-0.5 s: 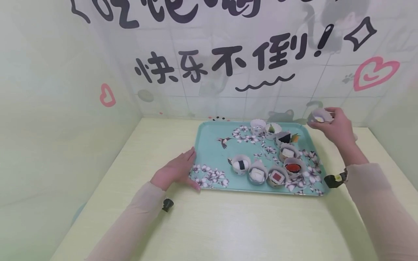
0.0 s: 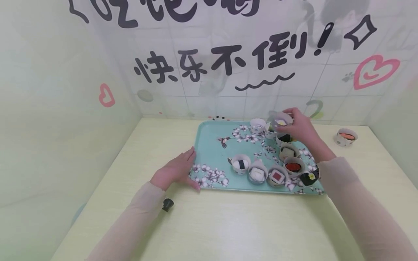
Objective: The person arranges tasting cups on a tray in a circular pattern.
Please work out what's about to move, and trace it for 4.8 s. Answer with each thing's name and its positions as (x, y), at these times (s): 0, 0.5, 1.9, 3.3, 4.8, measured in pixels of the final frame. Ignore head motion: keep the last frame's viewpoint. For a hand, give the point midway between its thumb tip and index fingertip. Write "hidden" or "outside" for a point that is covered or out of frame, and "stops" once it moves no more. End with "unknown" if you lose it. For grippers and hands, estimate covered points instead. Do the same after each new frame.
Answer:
paper cup with yellow-topped sushi: (281, 122) (256, 132) (245, 148) stops
right hand: (274, 120) (248, 132) (244, 139) (319, 116) (347, 131)

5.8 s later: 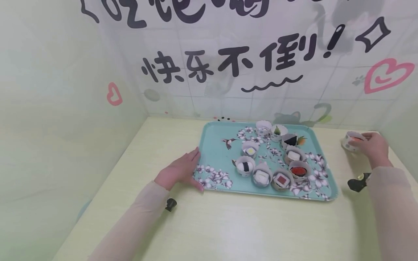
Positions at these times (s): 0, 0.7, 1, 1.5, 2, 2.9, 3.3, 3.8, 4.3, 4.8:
paper cup with orange salmon sushi: (353, 141) (346, 139) (342, 136) (322, 126) (282, 130) (263, 139) (263, 135) (255, 139) (255, 140) (251, 137)
right hand: (353, 138) (344, 136) (339, 133) (315, 122) (274, 126) (255, 136) (256, 133) (251, 135) (253, 138) (256, 130)

